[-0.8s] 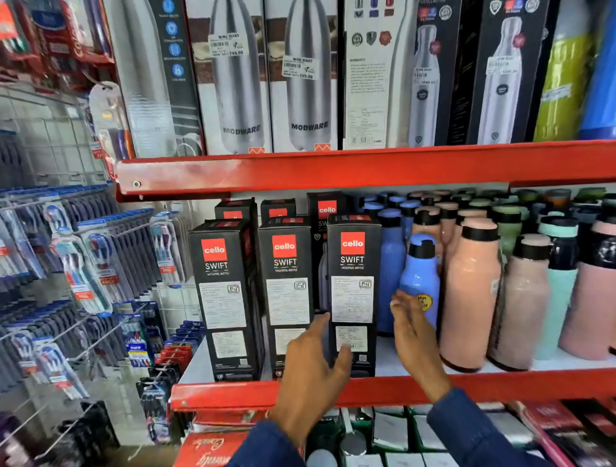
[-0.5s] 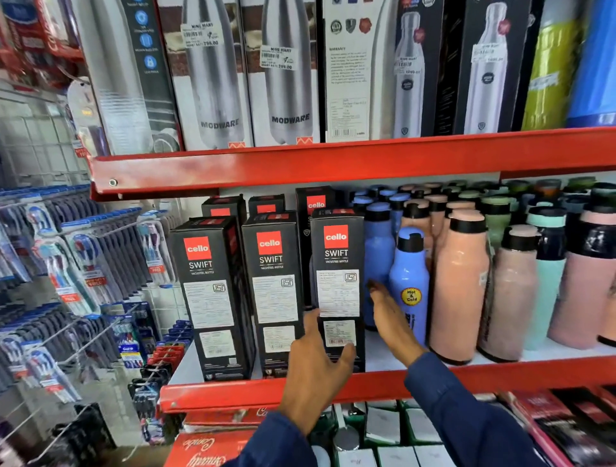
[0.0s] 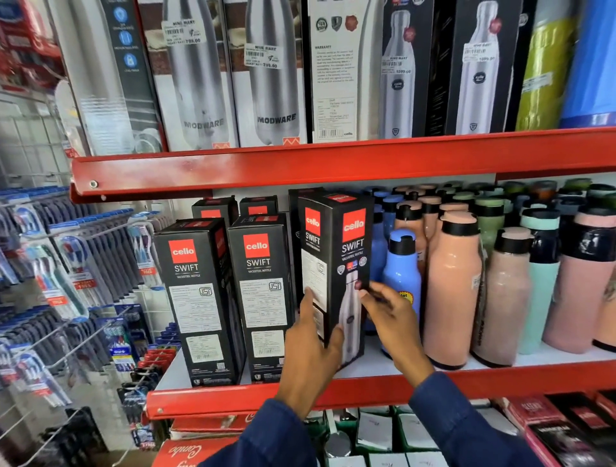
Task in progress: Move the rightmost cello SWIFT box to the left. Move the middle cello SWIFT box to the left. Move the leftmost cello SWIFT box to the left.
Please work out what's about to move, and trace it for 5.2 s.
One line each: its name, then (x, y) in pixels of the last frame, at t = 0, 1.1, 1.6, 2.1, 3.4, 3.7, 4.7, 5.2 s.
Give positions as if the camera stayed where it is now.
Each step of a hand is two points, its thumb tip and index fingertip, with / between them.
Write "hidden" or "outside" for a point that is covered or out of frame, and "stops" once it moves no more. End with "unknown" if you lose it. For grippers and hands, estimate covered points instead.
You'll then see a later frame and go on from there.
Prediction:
black cello SWIFT bottle box: (335, 277) (338, 292) stops
black cello SWIFT bottle box: (264, 298) (264, 298) (264, 297) (251, 286) (273, 298) stops
left hand: (341, 324)/(314, 284) (283, 342)/(283, 326) (274, 331)/(238, 301) (276, 326)/(227, 286) (242, 336)/(241, 311) (221, 333)/(168, 308) (182, 331)/(183, 295) (181, 357)/(190, 348)
right hand: (360, 295)/(360, 286) (367, 330)/(366, 316) (290, 323)/(291, 299) (294, 316)/(280, 296) (295, 331)/(305, 303) (227, 326)/(229, 293) (212, 335)/(216, 309) (223, 360)/(224, 350)

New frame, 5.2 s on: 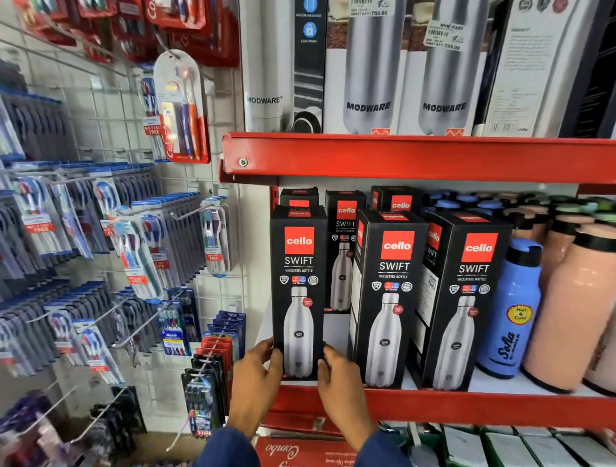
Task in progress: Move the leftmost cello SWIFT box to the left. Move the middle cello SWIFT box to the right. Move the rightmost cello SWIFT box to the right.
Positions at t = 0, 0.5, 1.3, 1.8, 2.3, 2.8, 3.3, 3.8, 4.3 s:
black cello SWIFT bottle box: (459, 299) (459, 299) (459, 299) (459, 299) (459, 299) (459, 299) (459, 299) (446, 300) (435, 302)
black cello SWIFT bottle box: (387, 299) (387, 299) (387, 299) (381, 298) (366, 300) (363, 301) stops
left hand: (277, 352)/(283, 343) (279, 368)/(281, 367) (326, 370)/(330, 357) (365, 365)/(351, 342) (348, 370)/(337, 350) (347, 373)/(330, 350) (424, 380)/(419, 354) (431, 372)/(431, 357) (419, 376)/(413, 363)
right hand: (320, 359)/(317, 348) (317, 370)/(312, 376) (395, 369)/(392, 355) (397, 369)/(407, 342) (392, 376)/(392, 348) (397, 380)/(396, 353) (480, 379)/(486, 356) (469, 378)/(456, 360) (461, 382)/(446, 361)

